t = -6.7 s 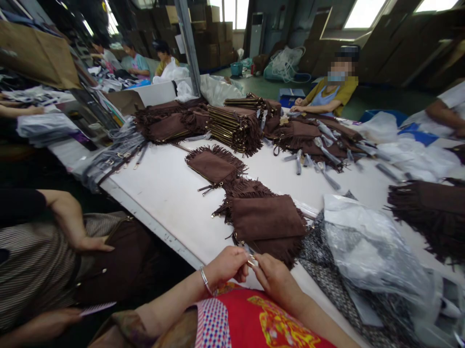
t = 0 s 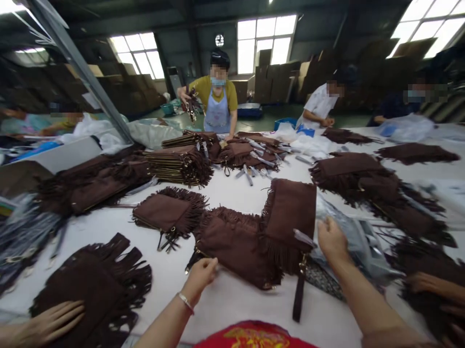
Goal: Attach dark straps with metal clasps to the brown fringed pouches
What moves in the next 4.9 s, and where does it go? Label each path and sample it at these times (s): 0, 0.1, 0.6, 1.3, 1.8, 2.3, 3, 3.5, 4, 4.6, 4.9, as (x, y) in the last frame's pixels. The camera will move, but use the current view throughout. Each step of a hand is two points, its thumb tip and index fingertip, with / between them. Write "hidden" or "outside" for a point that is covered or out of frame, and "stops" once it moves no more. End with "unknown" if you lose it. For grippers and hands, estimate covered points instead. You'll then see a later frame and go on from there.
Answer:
brown fringed pouch: (291, 218) (281, 219) (285, 209) (284, 211) (282, 218) (287, 216) stops
brown fringed pouch: (238, 246) (237, 247) (245, 249) (223, 270) (231, 282) stops
dark strap with metal clasp: hidden hidden hidden hidden hidden (254, 214) (245, 277) (216, 338) outside (217, 346) (229, 331)
left hand: (219, 259)/(218, 267) (213, 247)/(215, 256) (220, 240)/(222, 239) (199, 284)/(198, 282) (207, 291)/(203, 290) unknown
right hand: (315, 222)/(316, 215) (290, 226)/(289, 218) (264, 259)/(261, 250) (258, 212)/(261, 210) (271, 201)/(274, 204) (253, 208)/(255, 212) (255, 258)/(256, 246) (221, 345)/outside outside outside/(207, 344) (223, 333)/(219, 325)

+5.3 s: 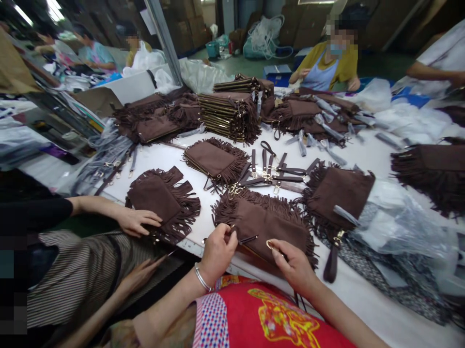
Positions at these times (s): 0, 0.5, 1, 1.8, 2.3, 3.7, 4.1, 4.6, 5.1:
brown fringed pouch: (267, 227) (265, 229) (277, 241) (272, 219) (328, 176) (330, 197) stops
dark strap with metal clasp: (283, 257) (257, 229) (280, 233) (272, 212) (307, 176) (307, 203) stops
dark strap with metal clasp: hidden hidden hidden hidden hidden (272, 238) (268, 258) (248, 261) (251, 254)
left hand: (234, 233)/(233, 236) (251, 237)/(253, 239) (258, 236)/(261, 237) (257, 210)/(252, 205) (251, 209)/(248, 207) (268, 226)/(266, 238) (249, 234)/(248, 246) (240, 255)/(241, 268) (225, 240)/(222, 246)
right hand: (272, 253)/(266, 245) (258, 232)/(250, 226) (278, 235)/(273, 236) (294, 231)/(286, 223) (332, 186)/(320, 179) (271, 228)/(264, 228) (255, 238)/(256, 247) (250, 261)/(248, 265) (246, 252)/(241, 249)

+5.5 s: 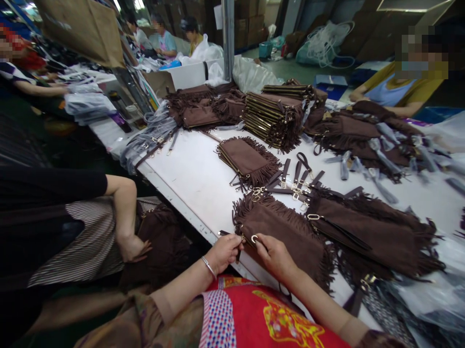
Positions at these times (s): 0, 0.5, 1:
dark strap with metal clasp: (263, 247) (261, 244) (246, 226)
left hand: (243, 237)/(244, 243) (244, 227)/(242, 237) (240, 231)/(241, 239)
right hand: (258, 243)/(253, 241) (256, 240)/(251, 235) (245, 225)/(244, 229)

